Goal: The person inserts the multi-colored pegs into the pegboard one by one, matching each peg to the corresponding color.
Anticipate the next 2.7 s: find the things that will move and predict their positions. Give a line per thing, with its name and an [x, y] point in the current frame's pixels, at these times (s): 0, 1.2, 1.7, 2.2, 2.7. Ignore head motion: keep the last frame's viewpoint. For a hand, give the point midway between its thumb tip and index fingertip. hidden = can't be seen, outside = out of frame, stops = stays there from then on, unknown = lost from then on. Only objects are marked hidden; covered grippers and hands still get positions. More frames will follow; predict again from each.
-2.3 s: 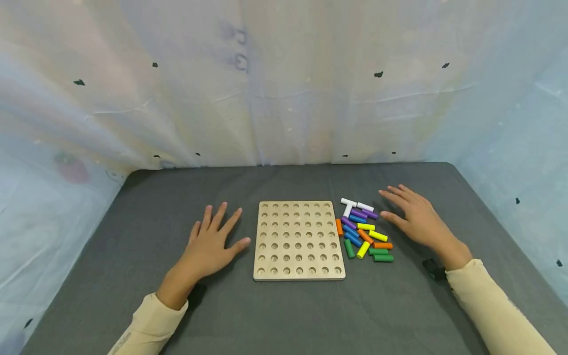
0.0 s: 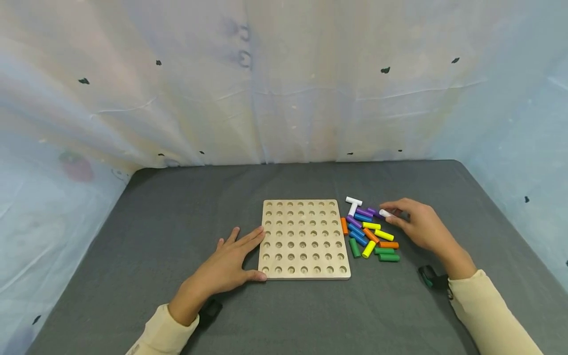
white peg: [385, 214] [387, 218] [370, 210] [334, 204] [305, 201]
right hand: [381, 215] [383, 219] [367, 211] [330, 205] [300, 201]

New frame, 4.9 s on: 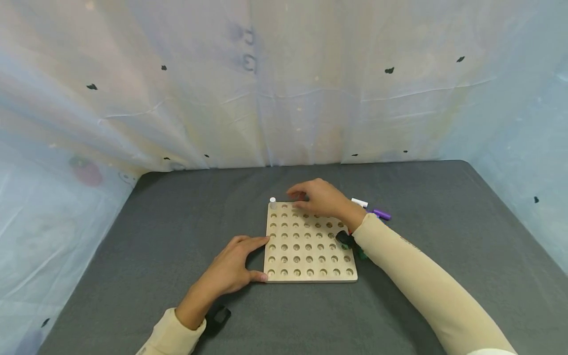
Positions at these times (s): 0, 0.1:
right hand: [287, 201] [299, 199]

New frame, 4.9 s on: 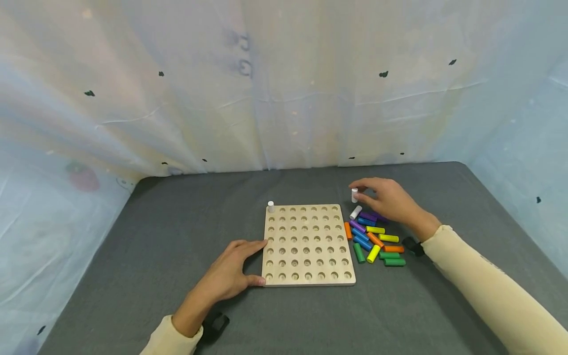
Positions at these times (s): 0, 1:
white peg: [354, 195] [305, 199]
right hand: [350, 194] [299, 198]

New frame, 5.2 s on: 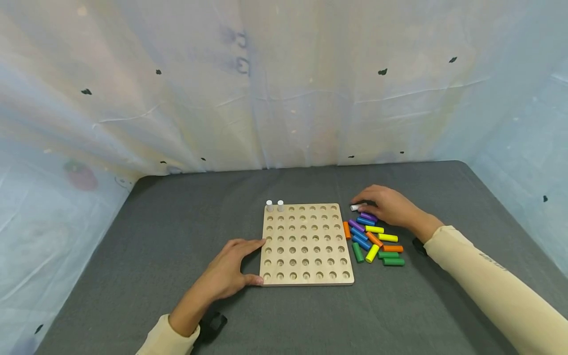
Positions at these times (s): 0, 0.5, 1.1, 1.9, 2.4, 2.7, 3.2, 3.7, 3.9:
white peg: [357, 207] [357, 208] [357, 202] [358, 202] [353, 199] [341, 197] [322, 197] [305, 199] [298, 202]
right hand: [353, 207] [351, 209] [351, 202] [354, 201] [348, 197] [337, 195] [316, 196] [298, 198] [293, 200]

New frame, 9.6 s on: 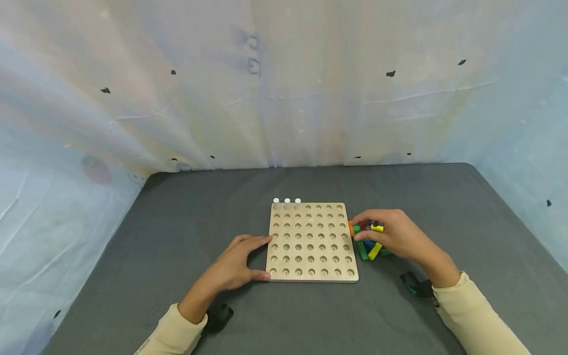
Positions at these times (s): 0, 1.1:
green peg: [357, 232] [313, 219]
right hand: [352, 235] [309, 220]

